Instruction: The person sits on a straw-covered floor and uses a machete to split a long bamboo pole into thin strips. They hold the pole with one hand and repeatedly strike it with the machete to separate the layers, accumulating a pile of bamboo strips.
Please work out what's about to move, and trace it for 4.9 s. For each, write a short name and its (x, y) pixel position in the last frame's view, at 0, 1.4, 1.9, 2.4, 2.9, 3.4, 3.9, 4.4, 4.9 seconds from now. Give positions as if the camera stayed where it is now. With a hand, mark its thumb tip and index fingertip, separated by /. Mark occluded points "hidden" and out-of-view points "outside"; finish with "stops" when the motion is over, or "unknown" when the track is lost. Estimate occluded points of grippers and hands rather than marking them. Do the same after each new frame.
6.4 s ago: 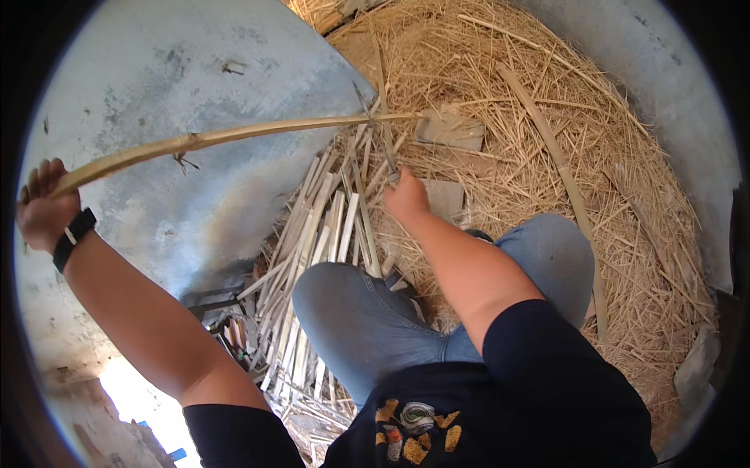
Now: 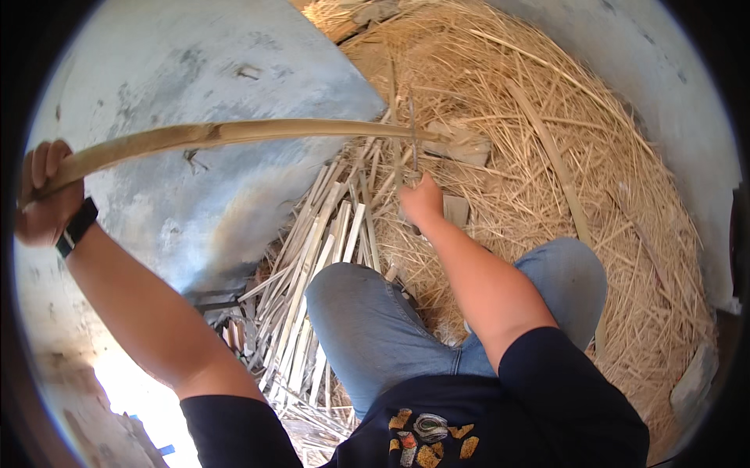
long bamboo strip: hidden (168, 76) (183, 76) (207, 129) (192, 206) (247, 117) (225, 108) (236, 87) (235, 91)
machete with wooden handle: (415, 152) (139, 7) hidden outside (489, 169) (502, 139) (449, 135) (430, 123) (437, 161)
right hand: (404, 188)/(416, 184) (207, 111)/(217, 83) unknown

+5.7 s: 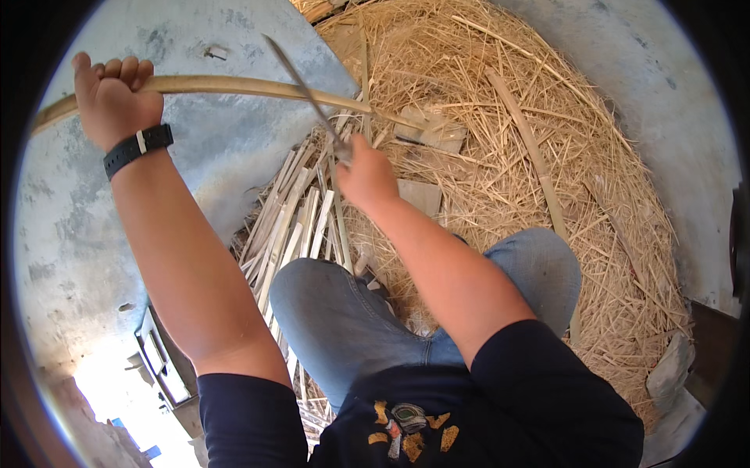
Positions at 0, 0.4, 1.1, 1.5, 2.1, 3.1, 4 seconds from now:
long bamboo strip: (217, 84) (209, 100) (213, 84) (202, 79) (213, 68) stops
machete with wooden handle: (320, 113) (320, 121) (379, 132) (381, 131) (389, 139) (338, 121) (424, 165)
left hand: (90, 55)/(103, 81) (88, 82)/(103, 99) (91, 61)/(111, 71) (97, 48)/(123, 59) (109, 28)/(121, 46) (116, 32)/(124, 42) unknown
right hand: (351, 176)/(362, 159) (343, 175)/(352, 162) (373, 178)/(386, 166) (380, 173)/(397, 165) (384, 176)/(395, 163) (346, 173)/(360, 157) (408, 197)/(418, 192)

